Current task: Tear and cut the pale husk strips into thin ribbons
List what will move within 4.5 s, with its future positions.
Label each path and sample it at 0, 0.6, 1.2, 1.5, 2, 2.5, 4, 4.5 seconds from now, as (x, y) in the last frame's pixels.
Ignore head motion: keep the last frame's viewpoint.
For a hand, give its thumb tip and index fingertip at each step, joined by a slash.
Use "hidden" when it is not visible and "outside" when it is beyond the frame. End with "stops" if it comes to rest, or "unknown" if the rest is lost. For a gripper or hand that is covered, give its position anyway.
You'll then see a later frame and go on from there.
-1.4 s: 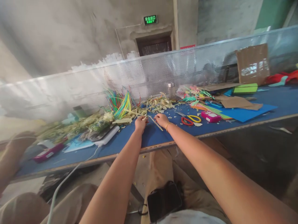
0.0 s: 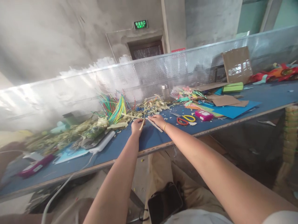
right hand: (148, 117)/(150, 121) (151, 118)/(151, 119) (160, 110)/(157, 115) (151, 115)/(151, 121) (150, 116)/(151, 122) (150, 116)/(151, 122) (153, 193)/(152, 192) (154, 215)/(154, 208)

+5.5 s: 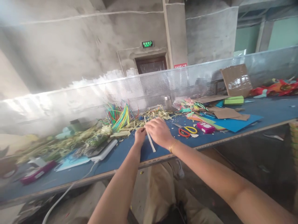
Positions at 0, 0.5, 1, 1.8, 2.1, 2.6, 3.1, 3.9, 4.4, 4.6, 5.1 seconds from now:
right hand: (147, 131)/(144, 130) (150, 128)/(149, 129) (152, 128)/(151, 129) (151, 129)/(148, 129) (150, 128)/(149, 129) (152, 126)/(150, 126) (152, 127)/(151, 126) (152, 128)/(151, 126) (152, 128)/(150, 126) (153, 129)/(150, 128) (149, 131)/(148, 129)

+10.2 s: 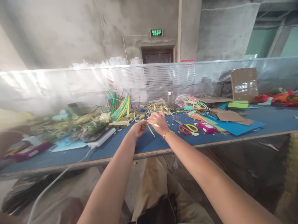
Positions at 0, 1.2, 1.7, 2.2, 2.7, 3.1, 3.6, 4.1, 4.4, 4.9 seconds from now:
pale husk strips being worked into ribbons: (148, 123) (150, 117) (149, 118) (149, 118) (150, 118) (149, 119) (145, 118) (146, 119) (146, 119) (149, 117)
left hand: (147, 122)/(145, 121) (150, 119)/(148, 117) (150, 119)/(148, 119) (149, 119)/(148, 119) (150, 119)/(149, 117) (149, 119)/(148, 119) (144, 116)/(142, 116) (145, 117)/(142, 116) (145, 117)/(142, 115) (148, 118)/(145, 117)
right hand: (148, 121)/(147, 123) (150, 118)/(152, 119) (150, 118)/(151, 120) (149, 120)/(150, 119) (152, 118)/(151, 119) (150, 118)/(150, 120) (147, 121)/(146, 121) (147, 120)/(147, 120) (147, 120)/(147, 121) (151, 117)/(150, 118)

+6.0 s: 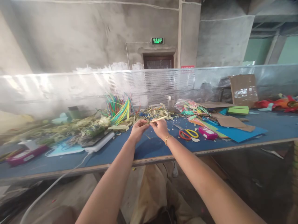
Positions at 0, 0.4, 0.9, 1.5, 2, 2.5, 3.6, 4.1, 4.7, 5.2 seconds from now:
pale husk strips being worked into ribbons: (150, 122) (150, 121) (149, 122) (144, 122) (145, 122) (144, 122) (145, 123) stops
left hand: (149, 126)/(146, 123) (150, 126)/(148, 121) (149, 123)/(147, 122) (143, 121)/(141, 121) (145, 122)/(143, 121) (144, 122)/(143, 121) (146, 123)/(145, 120) (146, 123)/(144, 120) (146, 123)/(145, 120) (148, 124)/(147, 121)
right hand: (150, 124)/(150, 124) (151, 121)/(153, 124) (149, 122)/(150, 125) (149, 125)/(148, 124) (150, 120)/(148, 122) (146, 124)/(147, 131) (147, 124)/(148, 131) (149, 124)/(150, 130) (148, 124)/(149, 129) (148, 123)/(149, 128)

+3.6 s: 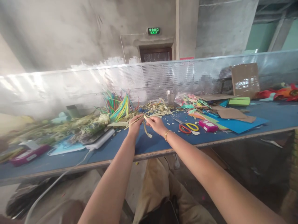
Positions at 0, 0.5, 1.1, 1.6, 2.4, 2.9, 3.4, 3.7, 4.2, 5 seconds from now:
pale husk strips being worked into ribbons: (144, 118) (144, 117) (145, 118) (146, 119) (148, 119) (148, 119) (148, 121) stops
left hand: (145, 118)/(144, 116) (145, 118)/(144, 115) (145, 118)/(144, 116) (147, 119)/(146, 116) (149, 121)/(147, 120) (149, 120)/(147, 120) (149, 121)/(148, 121) (150, 122)/(149, 122) (151, 121)/(151, 124) (148, 119)/(146, 121)
right hand: (146, 119)/(148, 126) (148, 119)/(150, 125) (147, 119)/(148, 124) (148, 118)/(148, 123) (149, 117)/(152, 119) (150, 118)/(150, 119) (148, 117)/(151, 119) (151, 110)/(151, 111) (157, 107)/(156, 109) (150, 119)/(150, 122)

